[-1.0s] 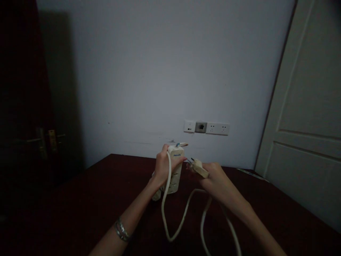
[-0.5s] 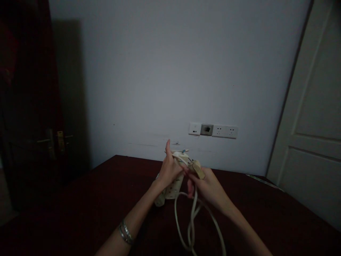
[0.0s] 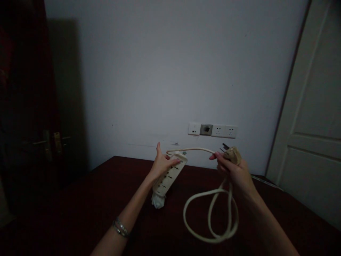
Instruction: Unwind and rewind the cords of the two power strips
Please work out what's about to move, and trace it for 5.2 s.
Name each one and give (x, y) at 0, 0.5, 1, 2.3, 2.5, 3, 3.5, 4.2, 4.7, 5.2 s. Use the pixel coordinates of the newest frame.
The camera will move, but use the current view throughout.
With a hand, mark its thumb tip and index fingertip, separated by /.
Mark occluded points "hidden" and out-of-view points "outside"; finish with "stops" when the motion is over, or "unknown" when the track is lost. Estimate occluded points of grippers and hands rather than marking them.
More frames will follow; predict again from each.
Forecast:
white power strip with cord and plug: (170, 175) (173, 174) (174, 183) (179, 186) (174, 175) (181, 179) (190, 205) (179, 180) (176, 174) (186, 183)
left hand: (180, 161)/(159, 144) (175, 153)/(169, 150) (181, 172)/(180, 165) (187, 166)/(183, 164) (178, 157)/(174, 155) (183, 181)/(179, 161) (199, 209)/(197, 191) (186, 164)/(182, 160) (179, 155)/(177, 158) (181, 160)/(182, 163)
right hand: (215, 152)/(212, 158) (216, 166)/(216, 172) (216, 167)/(220, 174) (202, 206)/(212, 214) (201, 200)/(207, 206) (212, 192)/(220, 193) (202, 181)/(205, 182) (192, 175)/(191, 176) (198, 185)/(210, 193) (189, 171)/(192, 164)

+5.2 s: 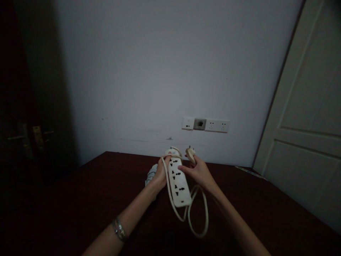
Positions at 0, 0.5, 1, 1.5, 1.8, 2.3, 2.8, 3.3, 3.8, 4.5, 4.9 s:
white power strip with cord and plug: (177, 177) (181, 171) (178, 164) (176, 167) (177, 172) (174, 168) (174, 170) (175, 173) (176, 172) (177, 177) (177, 175)
left hand: (173, 154)/(174, 158) (175, 155)/(176, 152) (178, 157)/(175, 152) (174, 156)/(174, 155) (177, 158)/(175, 152) (177, 159)/(173, 146) (178, 168)/(175, 149) (177, 166)/(178, 154) (176, 169)/(177, 155) (177, 172)/(181, 160) (181, 169)/(182, 161)
right hand: (180, 165)/(184, 159) (183, 159)/(184, 150) (195, 152)/(198, 144) (195, 171)/(187, 156) (189, 177)/(183, 158) (189, 167)/(183, 159) (187, 162)/(185, 155) (184, 161)/(186, 157) (183, 162)/(186, 158) (183, 163)/(186, 162) (182, 161)/(188, 161)

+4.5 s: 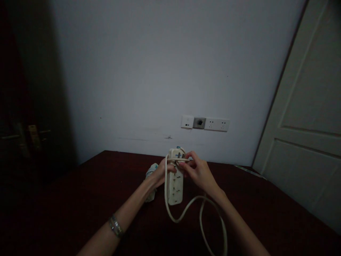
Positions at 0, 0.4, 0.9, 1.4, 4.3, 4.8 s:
white power strip with cord and plug: (175, 177) (176, 176) (172, 173) (170, 172) (130, 211) (89, 209)
left hand: (175, 172)/(180, 160) (179, 170)/(181, 161) (176, 162)/(177, 158) (180, 166)/(176, 150) (126, 214)/(146, 210) (78, 212)/(108, 206)
right hand: (181, 164)/(184, 163) (181, 161)/(186, 161) (180, 160)/(182, 165) (181, 166)/(179, 168) unknown

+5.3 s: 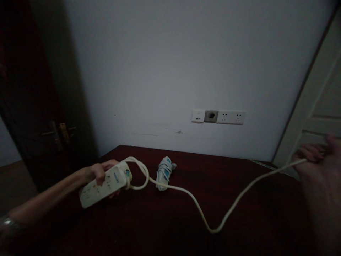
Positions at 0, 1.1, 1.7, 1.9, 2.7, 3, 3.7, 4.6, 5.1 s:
white power strip with cord and plug: (106, 185) (172, 209) (179, 198) (178, 186) (186, 190) (182, 189) (177, 189) (175, 185) (176, 184)
left hand: (100, 186)/(127, 180) (180, 200)/(186, 170) (195, 191)/(184, 164) (192, 197)/(182, 165) (199, 207)/(184, 162) (195, 202)/(177, 166) (181, 199)/(172, 169) (180, 184)/(173, 159) (186, 185)/(174, 158)

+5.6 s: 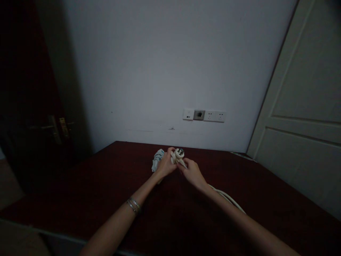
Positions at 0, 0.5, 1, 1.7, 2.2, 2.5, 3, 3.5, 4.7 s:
white power strip with cord and plug: (170, 162) (177, 162) (180, 162) (177, 155) (178, 161) (178, 162) (173, 162) (172, 163) (175, 167)
left hand: (178, 164)/(175, 150) (180, 164)/(176, 148) (181, 164)/(177, 150) (184, 154)/(184, 138) (183, 162)/(181, 142) (182, 166)/(183, 146) (180, 165)/(182, 145) (182, 169)/(181, 145) (187, 171)/(185, 148)
right hand: (179, 164)/(179, 166) (183, 170)/(184, 175) (188, 174)/(188, 176) (189, 162)/(190, 166) (186, 162)/(186, 160) (187, 167)/(188, 170) (188, 165)/(188, 167) (186, 168)/(190, 168) (186, 165)/(186, 168)

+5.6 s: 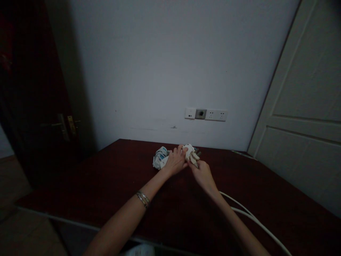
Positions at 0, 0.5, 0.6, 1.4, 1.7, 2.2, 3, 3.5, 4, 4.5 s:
white power strip with cord and plug: (177, 158) (179, 160) (177, 160) (169, 163) (172, 167) (177, 173) (177, 175) (178, 174) (179, 174) (180, 171)
left hand: (186, 162)/(186, 149) (189, 162)/(187, 146) (187, 158)/(185, 146) (166, 149)/(176, 147) (169, 151)/(179, 152) (174, 158)/(176, 158) (177, 168)/(177, 165) (179, 169)/(179, 166) (178, 166)/(174, 167) (211, 159)/(205, 156)
right hand: (189, 162)/(187, 167) (196, 161)/(197, 171) (199, 159)/(199, 170) (199, 182)/(204, 186) (204, 173)/(206, 177) (204, 169)/(205, 174) (208, 173)/(206, 177) (201, 162)/(206, 167) (191, 142)/(190, 143) (193, 133)/(191, 131)

